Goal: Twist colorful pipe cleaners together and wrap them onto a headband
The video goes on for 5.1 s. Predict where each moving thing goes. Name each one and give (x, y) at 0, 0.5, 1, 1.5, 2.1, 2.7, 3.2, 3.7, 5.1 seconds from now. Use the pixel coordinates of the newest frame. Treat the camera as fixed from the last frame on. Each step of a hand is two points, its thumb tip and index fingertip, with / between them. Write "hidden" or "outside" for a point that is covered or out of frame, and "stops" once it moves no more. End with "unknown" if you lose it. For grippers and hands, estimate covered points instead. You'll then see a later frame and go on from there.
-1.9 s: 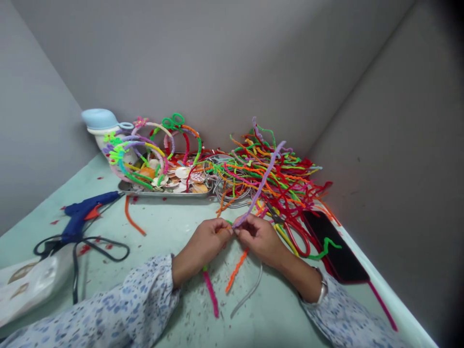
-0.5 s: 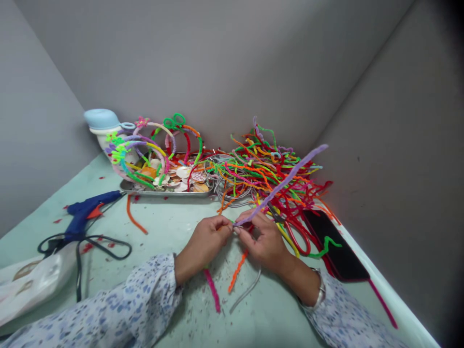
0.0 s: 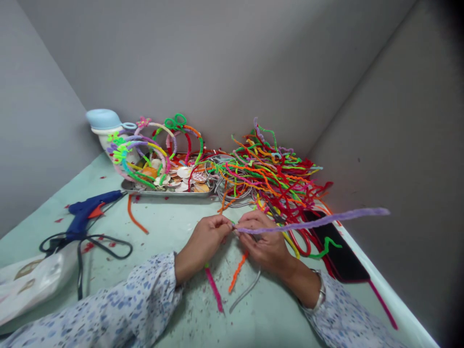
purple pipe cleaner: (312, 224) (309, 254) (296, 285) (245, 298) (234, 292) (241, 284) (237, 288) (233, 291) (227, 291)
left hand: (232, 227)/(233, 233) (231, 227)/(233, 231) (232, 225)/(233, 231) (235, 224)/(230, 235) (232, 226)/(230, 233) (232, 224)/(225, 239) (233, 226)/(229, 238) (234, 227)/(231, 236) (238, 228)/(231, 233)
right hand: (240, 231)/(236, 231) (238, 236)/(231, 234) (237, 237)/(228, 238) (236, 241)/(228, 241) (242, 229)/(237, 222) (237, 233)/(233, 227) (237, 234)/(237, 234) (239, 233)/(240, 237) (241, 233)/(243, 238)

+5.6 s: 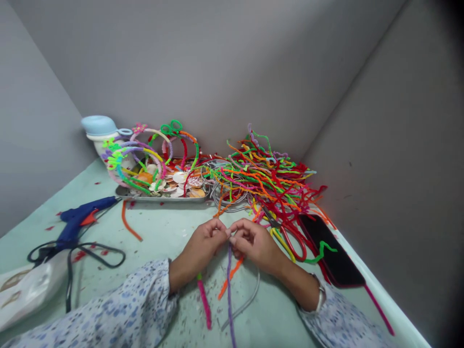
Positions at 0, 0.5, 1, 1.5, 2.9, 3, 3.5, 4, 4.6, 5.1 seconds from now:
gray headband partly wrapped in pink and green: (233, 234) (236, 237) (236, 234) (237, 238) (238, 242) (238, 242) (237, 239) (233, 237) stops
purple pipe cleaner: (229, 295) (226, 294) (219, 290) (231, 229) (245, 214) (245, 214) (250, 212) (252, 213) (255, 224) (253, 218)
right hand: (231, 239)/(230, 232) (242, 219)/(225, 227) (246, 219)/(228, 218) (247, 224)/(231, 219) (232, 226)/(238, 237) (233, 225)/(238, 237) (235, 225)/(238, 236) (233, 232)/(236, 238) (233, 240)/(230, 240) (236, 234)/(232, 234)

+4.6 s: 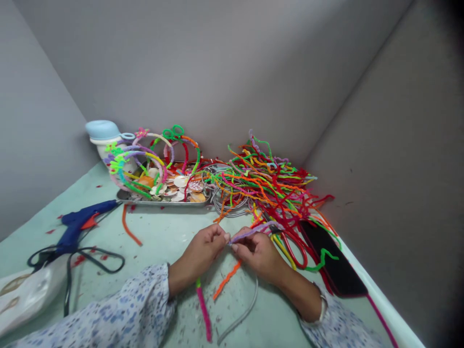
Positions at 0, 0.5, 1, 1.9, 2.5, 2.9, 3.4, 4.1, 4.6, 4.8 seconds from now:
gray headband partly wrapped in pink and green: (231, 245) (233, 242) (232, 242) (232, 242) (231, 242) (230, 241) (229, 240) (230, 240) (233, 236) (236, 234)
purple pipe cleaner: (255, 230) (254, 224) (265, 237) (269, 239) (272, 261) (274, 277) (270, 293) (272, 294) (271, 283) (271, 286)
left hand: (232, 233)/(225, 244) (231, 237)/(229, 240) (233, 239)/(231, 243) (232, 238)/(229, 241) (231, 236)/(228, 241) (230, 237)/(228, 242) (231, 236)/(227, 241) (229, 236)/(227, 240) (229, 234)/(226, 238) (227, 230)/(224, 234)
right hand: (233, 246)/(230, 246) (236, 240)/(232, 240) (238, 242)/(233, 243) (234, 235)/(236, 241) (231, 239)/(234, 243) (233, 240)/(232, 246) (236, 240)/(230, 242) (236, 242)/(231, 242) (237, 233)/(232, 238) (241, 225)/(234, 229)

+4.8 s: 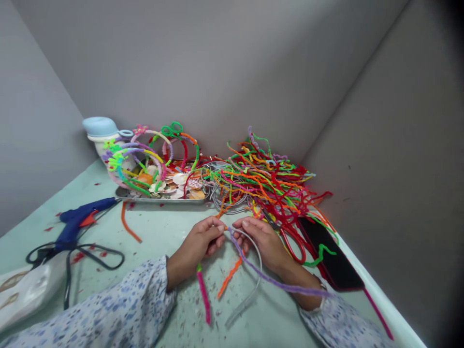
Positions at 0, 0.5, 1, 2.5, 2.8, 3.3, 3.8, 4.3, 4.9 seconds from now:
purple pipe cleaner: (270, 280) (270, 278) (260, 279) (248, 278) (250, 274) (252, 273) (255, 262) (255, 225) (248, 214)
left hand: (226, 226)/(223, 231) (228, 227)/(226, 233) (233, 231)/(227, 238) (233, 235)/(227, 239) (232, 235)/(227, 238) (233, 235)/(227, 242) (230, 233)/(229, 240) (229, 228)/(226, 233) (226, 221)/(225, 226)
right hand: (241, 221)/(233, 226) (229, 235)/(229, 232) (235, 237)/(231, 237) (240, 237)/(230, 236) (240, 238)/(231, 234) (238, 235)/(232, 232) (244, 224)/(239, 219) (263, 220)/(259, 218) (240, 226)/(237, 226)

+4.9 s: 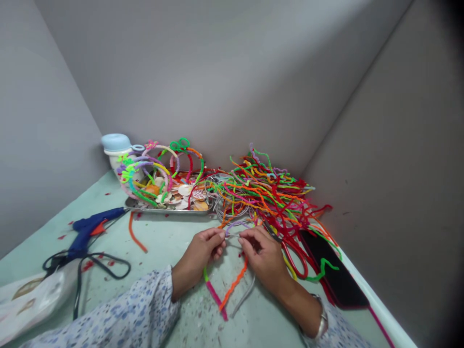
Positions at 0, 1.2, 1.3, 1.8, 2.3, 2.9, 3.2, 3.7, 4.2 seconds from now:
gray headband partly wrapped in pink and green: (233, 235) (233, 241) (234, 241) (234, 240) (234, 242) (233, 244) (234, 244) (234, 246) (233, 248)
purple pipe cleaner: (250, 226) (252, 224) (252, 225) (254, 230) (256, 228) (268, 234) (268, 232) (262, 236) (263, 240)
left hand: (229, 233)/(227, 238) (231, 238)/(229, 238) (231, 238)/(229, 237) (230, 239)/(229, 241) (231, 241)/(230, 237) (231, 242)/(231, 242) (231, 242)/(232, 243) (231, 243)/(230, 248) (232, 243)/(230, 250)
right hand: (242, 238)/(240, 238) (242, 241)/(236, 241) (242, 241)/(236, 241) (242, 242)/(236, 240) (243, 241)/(237, 234) (240, 244)/(235, 234) (238, 245)/(234, 235) (238, 246)/(233, 244) (239, 248)/(233, 249)

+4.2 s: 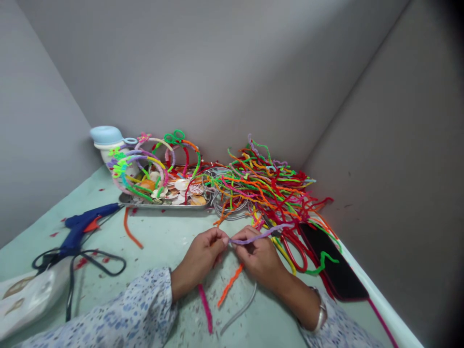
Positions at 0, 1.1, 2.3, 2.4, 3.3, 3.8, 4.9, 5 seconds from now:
purple pipe cleaner: (262, 235) (274, 264) (274, 299) (274, 301) (280, 306) (274, 303) (260, 281) (256, 277)

